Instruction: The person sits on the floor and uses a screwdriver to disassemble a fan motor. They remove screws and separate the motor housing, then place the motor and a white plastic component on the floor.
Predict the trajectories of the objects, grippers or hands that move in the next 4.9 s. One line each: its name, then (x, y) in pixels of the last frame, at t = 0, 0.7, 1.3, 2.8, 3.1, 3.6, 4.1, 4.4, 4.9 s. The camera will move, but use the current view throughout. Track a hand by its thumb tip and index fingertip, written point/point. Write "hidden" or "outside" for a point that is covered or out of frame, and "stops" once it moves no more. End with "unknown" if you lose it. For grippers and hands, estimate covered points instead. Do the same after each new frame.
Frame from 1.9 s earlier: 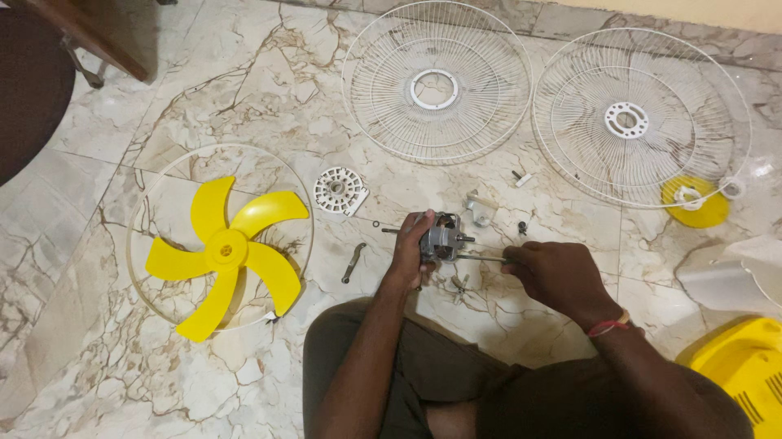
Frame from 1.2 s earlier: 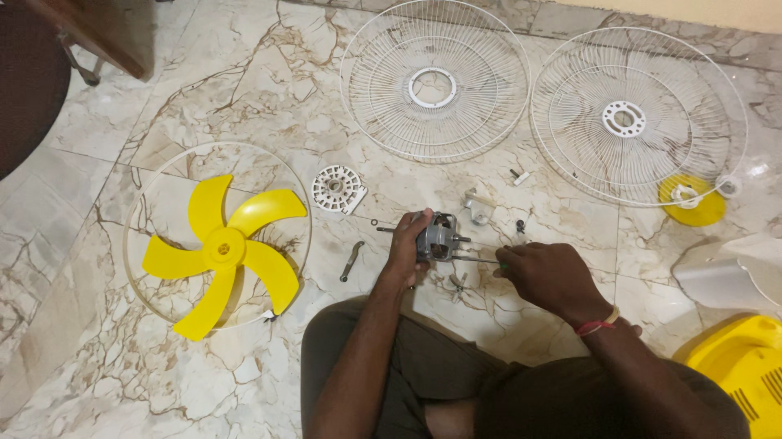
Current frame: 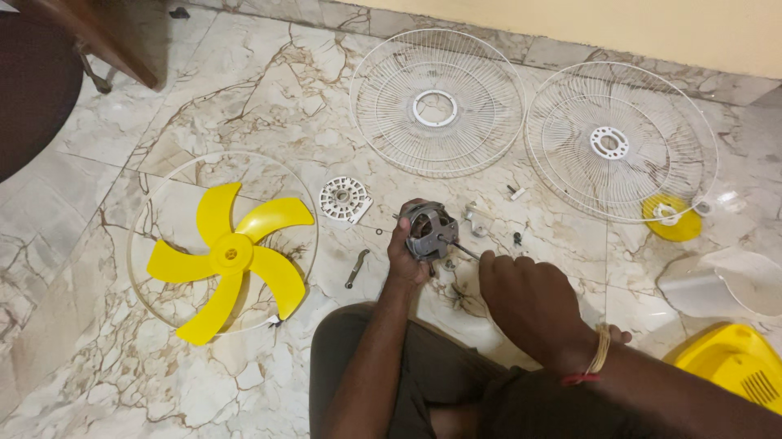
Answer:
grey metal fan motor: (430, 230) (417, 222) (421, 223) (416, 224) (420, 224) (413, 224) (348, 216) (317, 223) (335, 223)
green-handled screwdriver: (473, 256) (545, 286) (514, 316) (526, 335) stops
left hand: (403, 220)/(425, 204) (380, 211)/(419, 202) (386, 214)/(429, 204) (381, 225)/(426, 211) (384, 224)/(433, 212) (376, 227)/(423, 209) (317, 224)/(348, 196) (287, 232)/(312, 203) (304, 230)/(335, 203)
right hand: (498, 283)/(496, 273) (550, 299)/(554, 285) (524, 323)/(526, 314) (452, 256)/(457, 240) (448, 257)/(455, 238) (436, 249)/(443, 235) (435, 243)/(441, 228) (399, 247)/(401, 236) (389, 241)/(393, 241)

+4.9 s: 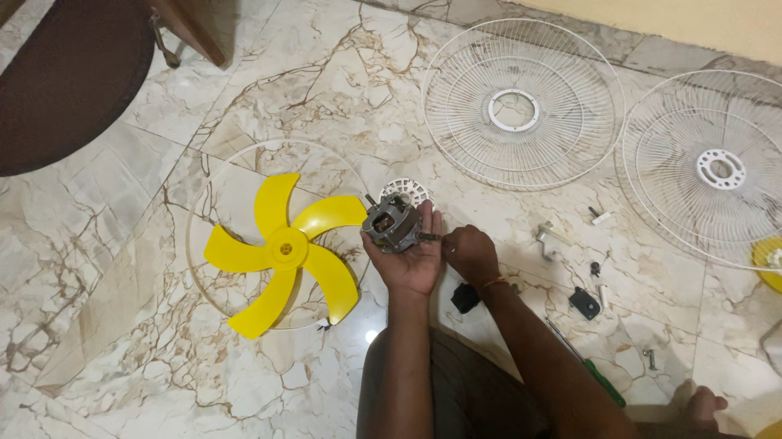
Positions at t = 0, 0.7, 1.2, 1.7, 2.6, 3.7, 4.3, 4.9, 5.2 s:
grey metal fan motor: (392, 224) (450, 228) (451, 227) (454, 228) (442, 229) (446, 228) (449, 227) stops
white plastic gearbox housing: (549, 241) (549, 241) (549, 241) (549, 241) (549, 241) (549, 241) (549, 241) (547, 242) (556, 226)
left hand: (360, 229)/(394, 203) (415, 230)/(462, 214) (415, 230)/(461, 213) (418, 229)/(473, 215) (410, 227)/(452, 213) (412, 225)/(455, 215) unknown
right hand: (443, 244)/(446, 244) (485, 265)/(498, 253) (485, 264)/(495, 249) (477, 261)/(485, 246) (644, 282)/(650, 265) (583, 309)/(593, 285) (576, 291)/(587, 279) (534, 259)/(559, 226) (559, 240)/(566, 217)

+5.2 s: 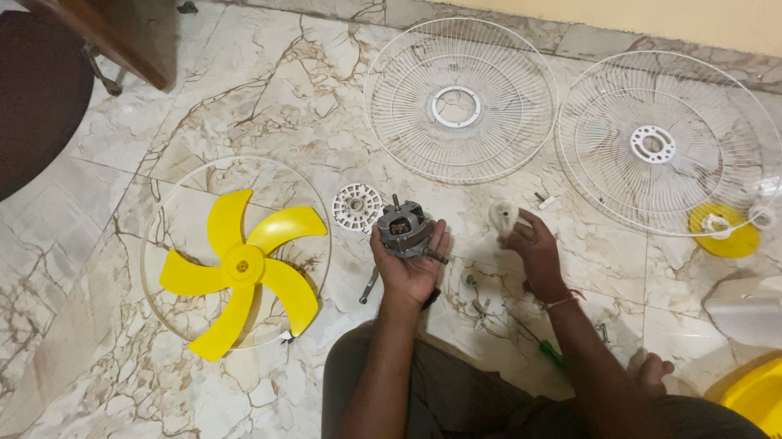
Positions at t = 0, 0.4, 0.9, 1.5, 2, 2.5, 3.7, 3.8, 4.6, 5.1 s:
grey metal fan motor: (404, 229) (399, 228) (395, 227) (395, 225) (403, 225) (416, 224) (409, 222) (405, 222) (448, 224) (447, 239)
white plastic gearbox housing: (503, 219) (502, 241) (471, 269) (464, 268) (455, 264) (462, 262) (457, 258) (455, 256) (490, 261) (497, 264)
left hand: (373, 228)/(413, 215) (367, 228)/(407, 213) (362, 228)/(404, 211) (362, 229)/(399, 211) (372, 230)/(396, 211) (394, 231)/(404, 213) (385, 225)/(412, 210) (379, 225)/(410, 209) (406, 226)/(454, 213) (427, 231)/(429, 237)
right hand: (507, 233)/(515, 210) (533, 239)/(483, 235) (497, 275)/(464, 246) (490, 275)/(458, 249) (472, 269)/(453, 250) (466, 262)/(459, 266) (453, 271)/(468, 245) (457, 271)/(469, 243) (467, 261)/(479, 238) (473, 274)/(478, 247)

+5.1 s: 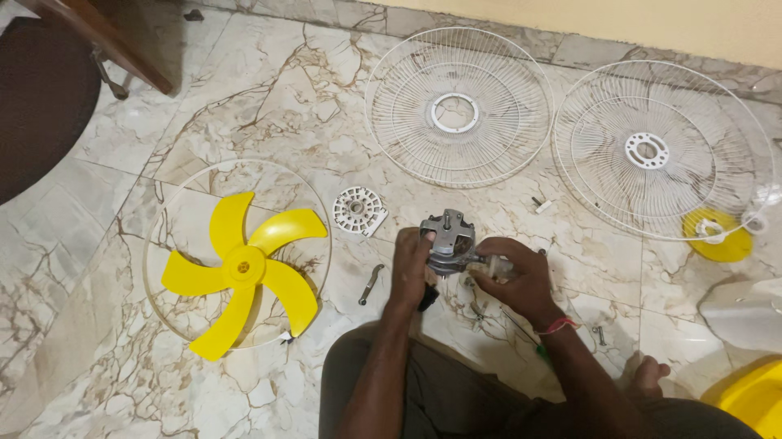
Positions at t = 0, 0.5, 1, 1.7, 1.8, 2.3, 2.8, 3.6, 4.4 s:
grey metal fan motor: (448, 241) (450, 246) (451, 245) (440, 243) (438, 243) (437, 242) (434, 241) (418, 235) (447, 241)
white plastic gearbox housing: (499, 266) (497, 262) (497, 252) (494, 249) (492, 249) (492, 249) (513, 239) (483, 276) (500, 268)
left hand: (429, 233)/(430, 240) (429, 230)/(446, 228) (426, 227)/(455, 228) (411, 225)/(448, 226) (411, 223)/(447, 225) (414, 225)/(444, 226) (410, 227)/(440, 224) (389, 227)/(428, 219) (439, 216)/(457, 229)
right hand: (474, 276)/(480, 249) (480, 276)/(493, 246) (497, 260)/(490, 241) (495, 246)/(491, 234) (496, 247)/(492, 234) (497, 248)/(491, 236) (518, 236)/(513, 223) (485, 263)/(481, 220) (493, 246)/(489, 256)

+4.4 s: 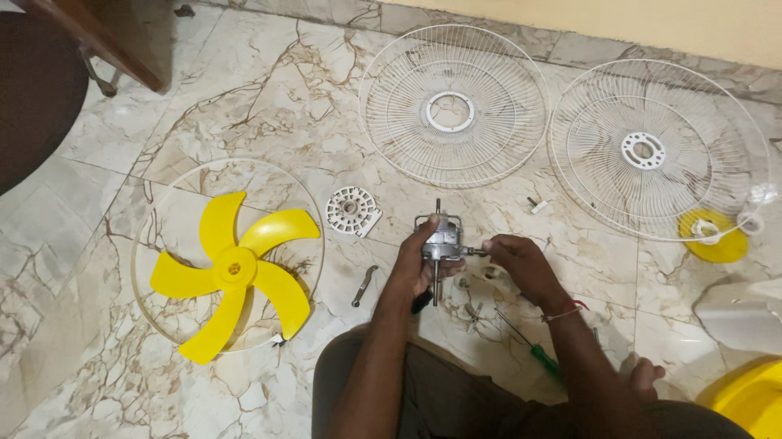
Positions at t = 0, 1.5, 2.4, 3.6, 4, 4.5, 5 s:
grey metal fan motor: (441, 240) (454, 223) stops
white plastic gearbox housing: (494, 268) (499, 267) (465, 279) (366, 246) (391, 244) (328, 250) (312, 244)
left hand: (433, 216)/(451, 228) (463, 235)/(433, 211) (472, 282)/(468, 264) (367, 236)/(362, 224) (396, 241)/(386, 229) (330, 246)/(329, 236) (311, 243)/(307, 228)
right hand: (487, 246)/(482, 256) (498, 239)/(495, 252) (487, 277)/(484, 262) (497, 305)/(497, 288) (488, 304)/(487, 289) (489, 306)/(489, 294) (473, 293)/(469, 278)

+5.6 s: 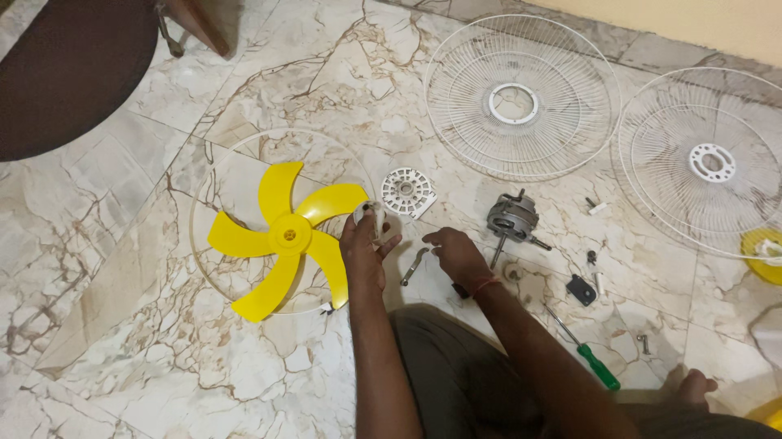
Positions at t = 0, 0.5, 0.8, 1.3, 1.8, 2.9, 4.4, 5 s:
white plastic gearbox housing: (370, 219) (373, 220) (375, 220) (377, 220) (375, 218) (395, 221) (527, 255) (532, 254)
flat metal link arm: (415, 266) (412, 272) (406, 279) (406, 279) (415, 271) (428, 268) (552, 260) (564, 280)
left hand: (368, 213)/(370, 205) (370, 214)/(371, 207) (372, 215)/(374, 208) (372, 217)/(375, 208) (373, 215)/(375, 206) (405, 221)/(401, 214) (551, 273)/(536, 252) (550, 266)/(539, 248)
right hand: (435, 250)/(425, 240) (409, 276)/(400, 257) (410, 292)/(403, 284) (408, 290)/(402, 283) (440, 262)/(430, 245) (448, 253)/(437, 253) (567, 255)/(554, 256) (580, 247)/(564, 244)

